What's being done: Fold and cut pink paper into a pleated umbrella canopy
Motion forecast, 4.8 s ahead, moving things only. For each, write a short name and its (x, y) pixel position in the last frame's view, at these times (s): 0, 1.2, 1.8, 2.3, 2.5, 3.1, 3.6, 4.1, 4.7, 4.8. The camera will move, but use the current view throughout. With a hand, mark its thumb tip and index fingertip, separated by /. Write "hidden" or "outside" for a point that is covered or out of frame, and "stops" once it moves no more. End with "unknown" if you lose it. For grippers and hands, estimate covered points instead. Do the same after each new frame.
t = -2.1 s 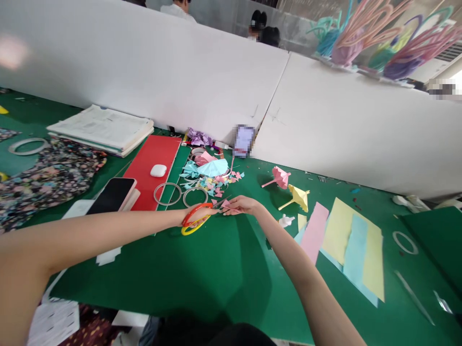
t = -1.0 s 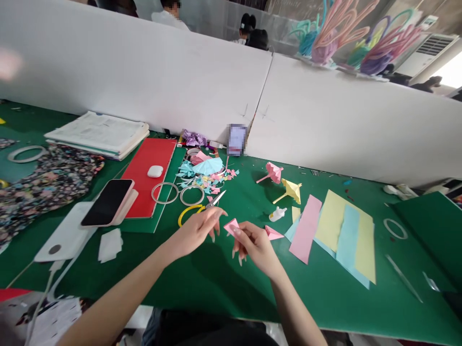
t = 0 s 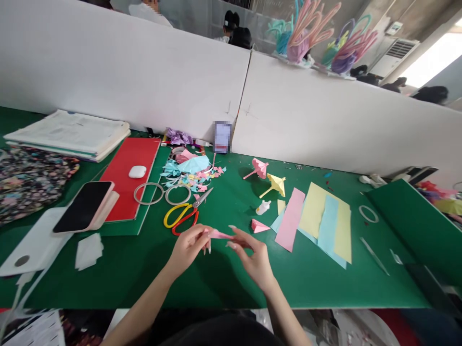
pleated pink paper cone: (220, 235) (221, 230) (224, 226) (219, 226) (216, 225) (206, 217) hidden hidden hidden hidden
pleated pink paper cone: (259, 227) (245, 229) (247, 229) (244, 229) (237, 227) (214, 196) (212, 187) stops
left hand: (210, 232)/(215, 236) (227, 235)/(222, 216) (223, 235)/(225, 220) (214, 225)/(220, 220) (207, 223)/(213, 227) (215, 193)/(207, 204) (215, 196)/(211, 197) (216, 194)/(209, 197) (216, 193)/(207, 200) (216, 193)/(207, 200)
right hand: (232, 244)/(231, 229) (244, 231)/(241, 233) (237, 227)/(238, 230) (223, 231)/(237, 232) (223, 230)/(230, 220) (220, 198)/(217, 213) (214, 186)/(213, 203) (215, 185)/(214, 203) (215, 189)/(211, 205) (215, 189)/(210, 205)

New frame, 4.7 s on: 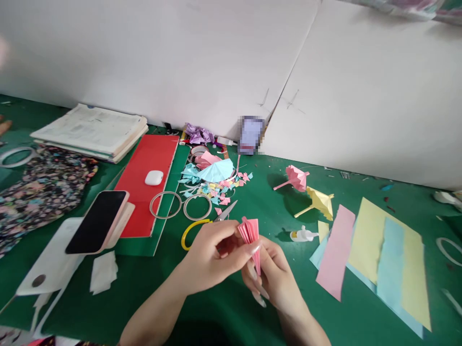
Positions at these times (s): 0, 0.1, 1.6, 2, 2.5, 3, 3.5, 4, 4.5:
pleated pink paper cone: (251, 236) (251, 236) (254, 244) (253, 245) (252, 245) (252, 246) stops
left hand: (256, 246)/(241, 256) (255, 247)/(242, 257) (244, 249)/(233, 264) (243, 249)/(233, 262) (242, 248)/(233, 263) (240, 248)/(232, 265) (237, 246)/(234, 263) stops
right hand: (254, 239)/(248, 264) (255, 239)/(246, 264) (256, 244)/(249, 266) (256, 246)/(249, 267) (255, 246)/(247, 269) (255, 247)/(246, 270) (256, 248)/(248, 273) (255, 250)/(248, 275) (250, 253)/(250, 278)

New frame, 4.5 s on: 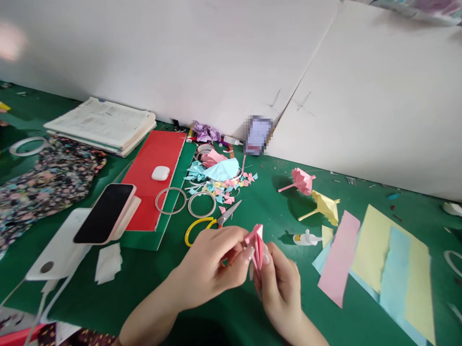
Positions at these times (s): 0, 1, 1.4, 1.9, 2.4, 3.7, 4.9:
pleated pink paper cone: (257, 246) (259, 248) (259, 248) (257, 245) (257, 245) (268, 253) (275, 243)
left hand: (247, 249)/(244, 260) (252, 250)/(249, 255) (253, 252)/(246, 260) (253, 254)/(240, 259) (247, 251)/(239, 263) (255, 264)/(277, 234) (270, 244)/(275, 212)
right hand: (258, 253)/(258, 279) (260, 252)/(259, 278) (260, 252)/(259, 278) (260, 252)/(261, 278) (260, 253)/(262, 279) (253, 267)/(252, 274) (281, 231)/(269, 266)

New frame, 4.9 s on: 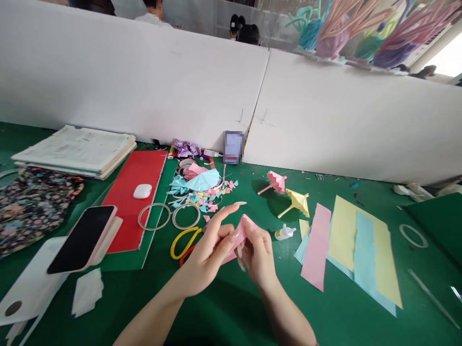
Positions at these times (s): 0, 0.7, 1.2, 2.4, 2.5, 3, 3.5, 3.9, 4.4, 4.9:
pleated pink paper cone: (242, 232) (247, 231) (241, 228) (245, 247) (245, 248) (244, 248) (246, 248) (245, 250) (244, 251) (245, 259)
left hand: (235, 232)/(239, 206) (239, 228)/(245, 222) (235, 222)/(238, 219) (243, 254)/(236, 257) (243, 254)/(237, 256) (242, 254)/(237, 259) (245, 253)/(238, 257) (247, 256)/(240, 258) (247, 257)/(239, 259) (247, 263)/(238, 266)
right hand: (247, 222)/(240, 254) (241, 232)/(239, 217) (251, 221)/(250, 220) (239, 230)/(238, 225) (239, 229)/(239, 224) (240, 232)/(238, 227) (239, 232)/(238, 228) (240, 233)/(239, 226) (241, 234)/(240, 228) (242, 238)/(239, 233)

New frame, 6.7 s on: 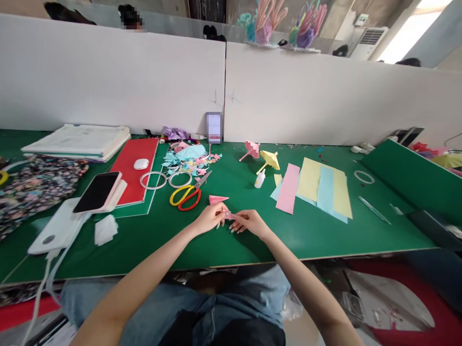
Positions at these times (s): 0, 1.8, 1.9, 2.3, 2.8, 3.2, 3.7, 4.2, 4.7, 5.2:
pleated pink paper cone: (217, 200) (217, 200) (217, 200) (216, 195) (210, 176) (210, 133) (196, 126) (202, 126) (204, 138) (202, 140)
pleated pink paper cone: (229, 215) (241, 216) (241, 216) (244, 216) (244, 212) stops
left hand: (229, 212)/(228, 216) (220, 205)/(225, 195) (220, 205)/(225, 195) (210, 201)/(221, 190) (208, 176)/(211, 169) (217, 159)/(216, 143) (211, 161)/(217, 151) (215, 178)/(207, 181) (221, 177)/(219, 182) (220, 182)/(213, 185)
right hand: (231, 215)/(231, 222) (253, 203)/(256, 200) (253, 201)/(255, 199) (251, 215)/(268, 217) (228, 177)/(232, 186) (220, 153)/(214, 163) (212, 156)/(208, 158) (219, 152)/(214, 160) (215, 159)/(208, 160) (215, 161)/(207, 159)

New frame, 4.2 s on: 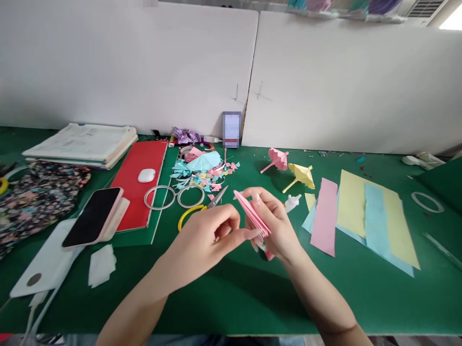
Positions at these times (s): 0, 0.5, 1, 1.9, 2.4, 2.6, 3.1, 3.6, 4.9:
pleated pink paper cone: (253, 214) (255, 235) (255, 240) (250, 242) (251, 233) (255, 240) (255, 230) (254, 236) (251, 246)
left hand: (243, 231)/(232, 238) (255, 239)/(252, 249) (254, 248)/(244, 255) (251, 239)/(240, 254) (248, 223)/(245, 244) (249, 222)/(247, 245) (246, 224)/(254, 239) (246, 231)/(251, 242) (242, 233)/(256, 244)
right hand: (253, 195)/(243, 204) (247, 209)/(235, 208) (248, 216)/(235, 211) (254, 220)/(241, 211) (265, 223)/(255, 204) (269, 231)/(258, 207) (252, 246)/(265, 205) (248, 255)/(263, 210) (254, 260)/(263, 219)

